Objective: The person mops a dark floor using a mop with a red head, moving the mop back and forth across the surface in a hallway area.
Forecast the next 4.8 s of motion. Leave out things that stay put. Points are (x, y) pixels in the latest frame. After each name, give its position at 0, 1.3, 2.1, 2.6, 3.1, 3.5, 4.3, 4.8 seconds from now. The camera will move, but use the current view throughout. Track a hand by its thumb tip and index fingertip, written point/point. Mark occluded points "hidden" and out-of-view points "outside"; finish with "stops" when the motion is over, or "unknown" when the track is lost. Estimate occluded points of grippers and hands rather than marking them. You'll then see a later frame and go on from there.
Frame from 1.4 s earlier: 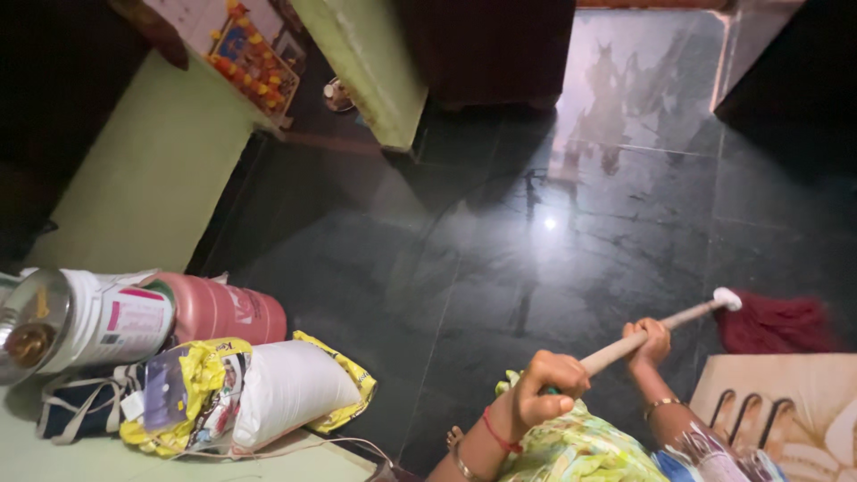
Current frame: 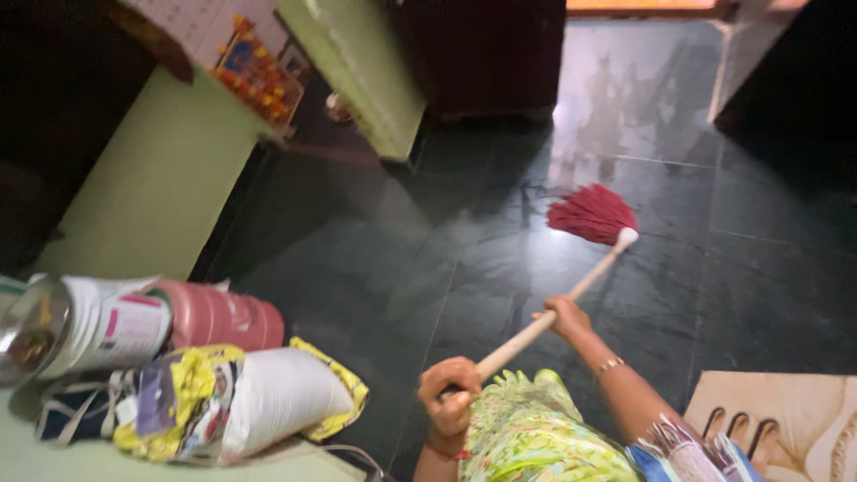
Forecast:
mop with red head and wooden handle: (583, 287) (366, 208) (590, 297) (586, 321) (322, 270) (288, 299) (571, 373) (407, 340)
left hand: (464, 395)/(468, 385) (304, 304)/(306, 312) (467, 327)/(468, 322) (471, 379)/(474, 381) (251, 426)/(240, 421) (240, 409)/(238, 413) (463, 471)/(470, 464) (217, 460)/(241, 469)
right hand: (529, 317)/(543, 311) (373, 256)/(381, 250) (549, 313)/(555, 310) (548, 317)/(558, 327) (345, 309)/(352, 305) (318, 345)/(327, 333) (542, 376)/(558, 382) (411, 348)/(424, 356)

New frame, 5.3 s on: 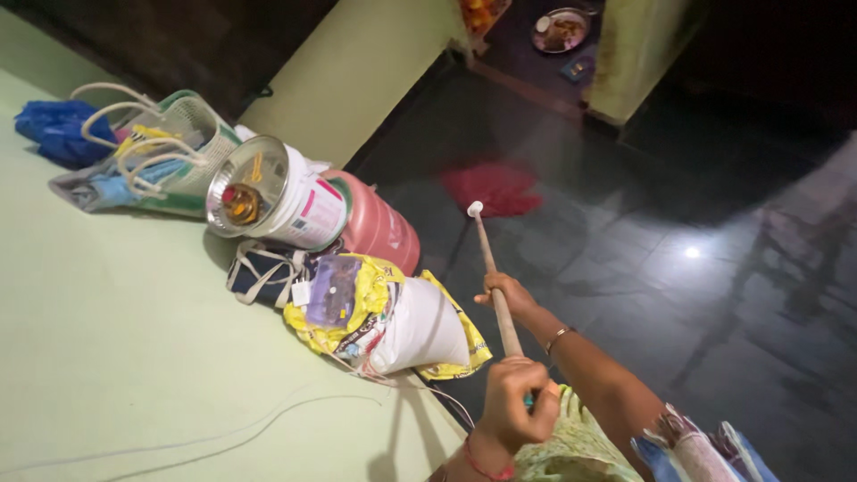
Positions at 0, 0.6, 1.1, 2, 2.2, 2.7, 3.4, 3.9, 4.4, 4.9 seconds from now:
mop with red head and wooden handle: (489, 261) (631, 362) outside (726, 361) (763, 297) (823, 271) outside outside outside outside
left hand: (553, 388)/(534, 401) outside outside (821, 468)/(737, 440) (758, 414)/(720, 389) (795, 374)/(762, 362) outside outside outside outside
right hand: (478, 300)/(492, 295) (555, 382)/(566, 373) outside (603, 351)/(614, 355) (662, 304)/(672, 310) (729, 300)/(744, 305) outside outside outside outside

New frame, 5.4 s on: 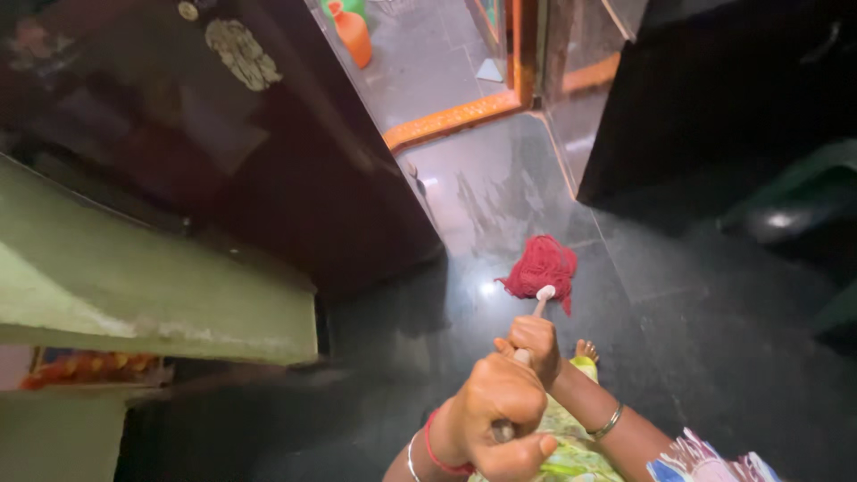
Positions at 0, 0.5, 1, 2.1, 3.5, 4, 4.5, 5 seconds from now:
mop with red head and wooden handle: (540, 311) (556, 180) (587, 181) (525, 158) (661, 225) (716, 271) (584, 358) (723, 309)
left hand: (543, 437)/(505, 425) (589, 258)/(582, 265) (678, 235)/(649, 240) (595, 180)/(568, 196) (548, 263)/(557, 280) (665, 362)/(654, 368) outside (599, 374)/(607, 365)
right hand: (496, 336)/(524, 345) (543, 229)/(552, 224) (561, 238)/(583, 232) (507, 215)/(532, 211) (590, 272)/(595, 271) (645, 302)/(659, 303) (535, 406)/(533, 398) (640, 339)/(640, 331)

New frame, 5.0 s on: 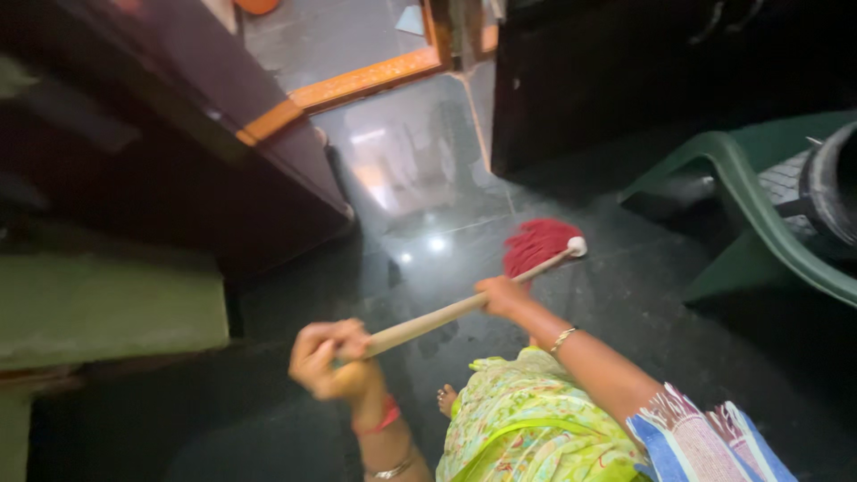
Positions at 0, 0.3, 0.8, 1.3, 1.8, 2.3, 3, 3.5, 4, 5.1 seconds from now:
mop with red head and wooden handle: (518, 278) (669, 272) (570, 295) (500, 326) (703, 341) (786, 396) (427, 315) (392, 318) (510, 421) (134, 454)
left hand: (328, 349)/(345, 339) (540, 295)/(551, 301) (422, 340)/(432, 357) (247, 347)/(246, 338) (541, 312)/(546, 320) (634, 345)/(635, 358) outside/(273, 481) (230, 465)/(234, 452) (339, 461)/(355, 469) outside
right hand: (484, 307)/(484, 300) (614, 286)/(622, 275) (506, 345)/(516, 296) (428, 352)/(437, 341) (616, 340)/(628, 343) (691, 376)/(705, 383) (381, 362)/(388, 359) (368, 355)/(385, 346) (474, 397)/(491, 405) (197, 471)/(209, 453)

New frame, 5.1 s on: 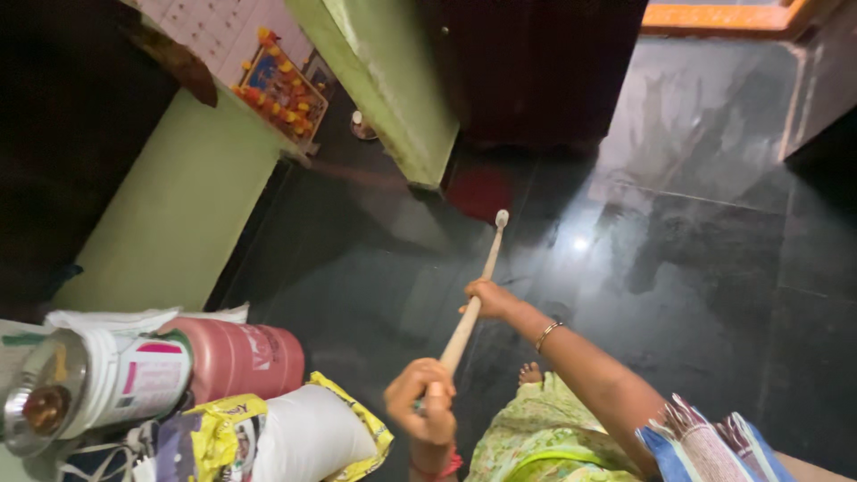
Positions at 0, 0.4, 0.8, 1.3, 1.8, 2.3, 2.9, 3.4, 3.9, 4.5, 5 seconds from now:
mop with red head and wooden handle: (487, 272) (597, 327) (769, 480) (484, 462) (358, 481) outside outside outside outside outside outside
left hand: (437, 382)/(439, 390) (475, 416)/(485, 422) outside outside outside outside outside outside outside outside outside
right hand: (462, 312)/(473, 303) (543, 349)/(545, 341) (675, 441)/(692, 452) (467, 448)/(479, 452) outside/(371, 480) outside outside outside outside outside outside

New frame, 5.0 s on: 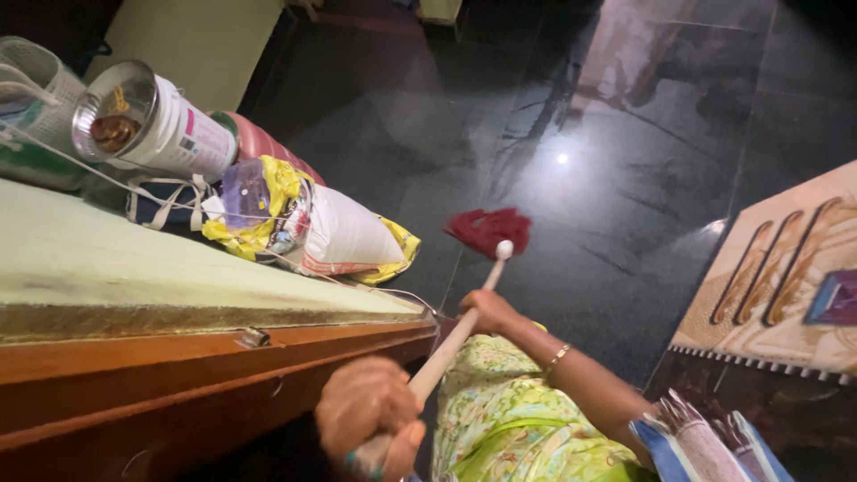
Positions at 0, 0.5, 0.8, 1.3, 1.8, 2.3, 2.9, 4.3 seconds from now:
mop with red head and wooden handle: (489, 284) (613, 326) (552, 386) (400, 394) (490, 412) (502, 476) (432, 416) (501, 181)
left hand: (420, 416)/(395, 426) (491, 393)/(476, 391) (393, 464)/(385, 458) outside outside outside outside (572, 268)/(529, 272)
right hand: (463, 327)/(468, 318) (559, 332)/(569, 336) (511, 378)/(524, 384) (401, 401)/(407, 395) (476, 392)/(483, 390) (473, 441)/(485, 446) (422, 409)/(434, 408) (483, 229)/(495, 234)

